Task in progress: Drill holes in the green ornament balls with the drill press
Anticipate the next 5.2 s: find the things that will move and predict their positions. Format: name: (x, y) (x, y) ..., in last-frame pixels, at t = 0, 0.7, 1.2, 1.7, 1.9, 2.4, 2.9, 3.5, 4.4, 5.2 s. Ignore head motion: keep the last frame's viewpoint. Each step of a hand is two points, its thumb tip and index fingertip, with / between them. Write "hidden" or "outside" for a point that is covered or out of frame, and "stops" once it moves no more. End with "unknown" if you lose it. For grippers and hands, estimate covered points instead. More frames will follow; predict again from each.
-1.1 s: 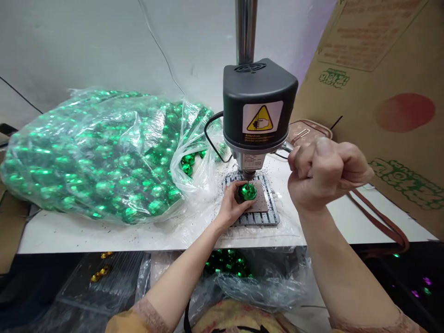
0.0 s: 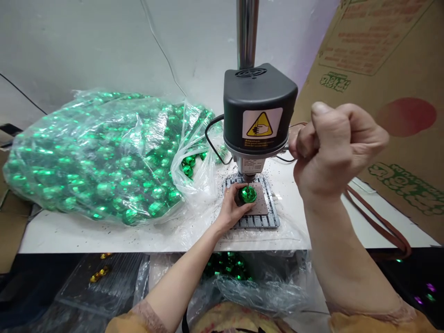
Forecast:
drill press feed lever: (291, 146) (288, 158) (289, 155) (292, 142) (293, 145) (293, 147) (292, 146) (290, 147) (293, 142) (293, 148)
green ornament ball: (248, 194) (249, 194) (241, 200) (231, 207) (226, 216) (220, 220) (234, 258) (237, 283) hidden hidden
green ornament ball: hidden hidden hidden hidden hidden hidden hidden hidden (211, 181) (237, 190)
right hand: (313, 105)/(323, 148) (303, 168)/(319, 194) (313, 144)/(316, 178) (317, 88)/(322, 131) (318, 89)/(321, 130) (317, 90)/(321, 134) (318, 90)/(322, 133) (316, 96)/(321, 134) (317, 90)/(323, 132) (323, 77)/(322, 132)

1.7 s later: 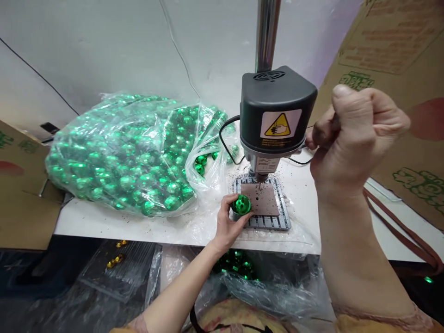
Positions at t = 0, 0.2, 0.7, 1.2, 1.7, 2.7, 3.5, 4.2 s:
green ornament ball: (242, 204) (237, 213) (231, 216) (244, 254) (245, 280) hidden hidden hidden
green ornament ball: hidden hidden hidden hidden hidden (223, 178) (248, 189) (256, 193)
left hand: (252, 212)/(239, 198) (247, 222)/(233, 206) (241, 220)/(229, 211) (252, 271)/(253, 251) (239, 278)/(247, 273) (218, 166)/(226, 166) (254, 194)/(248, 181) (263, 201)/(255, 185)
right hand: (337, 88)/(342, 130) (339, 89)/(340, 130) (338, 90)/(340, 133) (339, 90)/(341, 133) (337, 96)/(340, 133) (338, 90)/(343, 131) (345, 78)/(342, 132) (345, 80)/(343, 131)

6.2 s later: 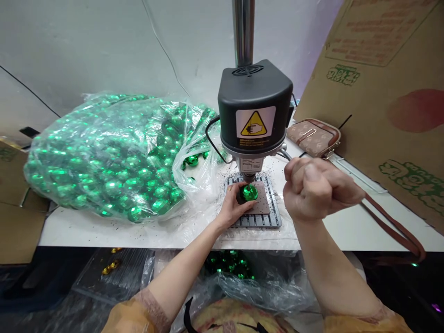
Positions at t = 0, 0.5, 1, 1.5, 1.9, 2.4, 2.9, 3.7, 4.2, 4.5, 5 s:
drill press feed lever: (287, 155) (290, 145) (288, 145) (287, 146) (289, 143) (290, 147) (291, 147) (288, 152) (287, 155) (288, 156) (288, 148)
green ornament ball: (250, 192) (243, 217) hidden hidden hidden hidden hidden hidden hidden hidden hidden
green ornament ball: hidden hidden hidden (198, 160) (218, 183) (239, 188) (247, 193) stops
left hand: (256, 201)/(247, 185) (251, 221)/(244, 204) (214, 206)/(221, 203) (209, 159)/(203, 157) (216, 176)/(219, 171) (243, 192)/(237, 182) (252, 198)/(245, 184) stops
right hand: (303, 165)/(313, 192) (311, 96)/(319, 137) (313, 97)/(318, 140) (312, 99)/(313, 141) (314, 97)/(317, 138) (317, 91)/(320, 138) (321, 89)/(322, 137) (315, 139)/(318, 176) (306, 160)/(318, 189) (301, 167)/(316, 194) (312, 114)/(318, 156)

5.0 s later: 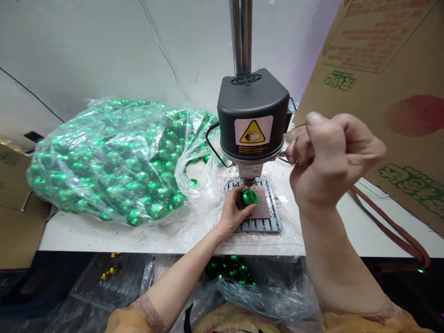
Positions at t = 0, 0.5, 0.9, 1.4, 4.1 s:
left hand: (255, 203)/(246, 188) (242, 303)/(259, 300) (208, 166)/(211, 158) (207, 163)/(208, 158) (203, 185)/(205, 187)
right hand: (311, 120)/(318, 161) (312, 112)/(313, 153) (311, 112)/(317, 154) (310, 113)/(313, 154) unknown

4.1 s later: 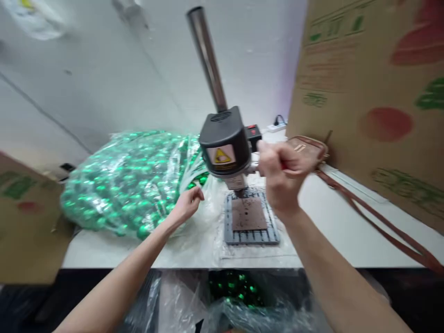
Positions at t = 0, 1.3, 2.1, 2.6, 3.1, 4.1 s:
drill press feed lever: hidden (251, 169) (253, 169) (251, 171) (254, 173) (256, 177)
green ornament ball: hidden (229, 203) (245, 209) stops
left hand: (202, 200)/(205, 201) (228, 200)/(228, 194) (251, 216)/(244, 201) stops

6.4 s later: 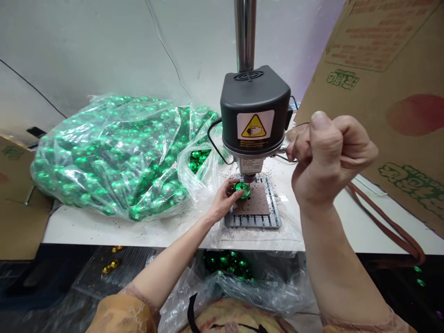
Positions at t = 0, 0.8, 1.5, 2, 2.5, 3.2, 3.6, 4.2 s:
green ornament ball: (242, 191) (250, 194) (250, 194) (249, 194) (253, 262) hidden hidden hidden
left hand: (244, 189)/(240, 182) (255, 201)/(248, 186) (256, 201)/(247, 186) (255, 201)/(247, 186) (256, 270)/(254, 256) (203, 162)/(212, 159) unknown
right hand: (316, 115)/(318, 155) (315, 128)/(320, 165) (304, 161)/(313, 189) (301, 168)/(310, 194) (311, 111)/(311, 150) (311, 114)/(308, 153) (312, 115)/(316, 155) (314, 115)/(308, 153)

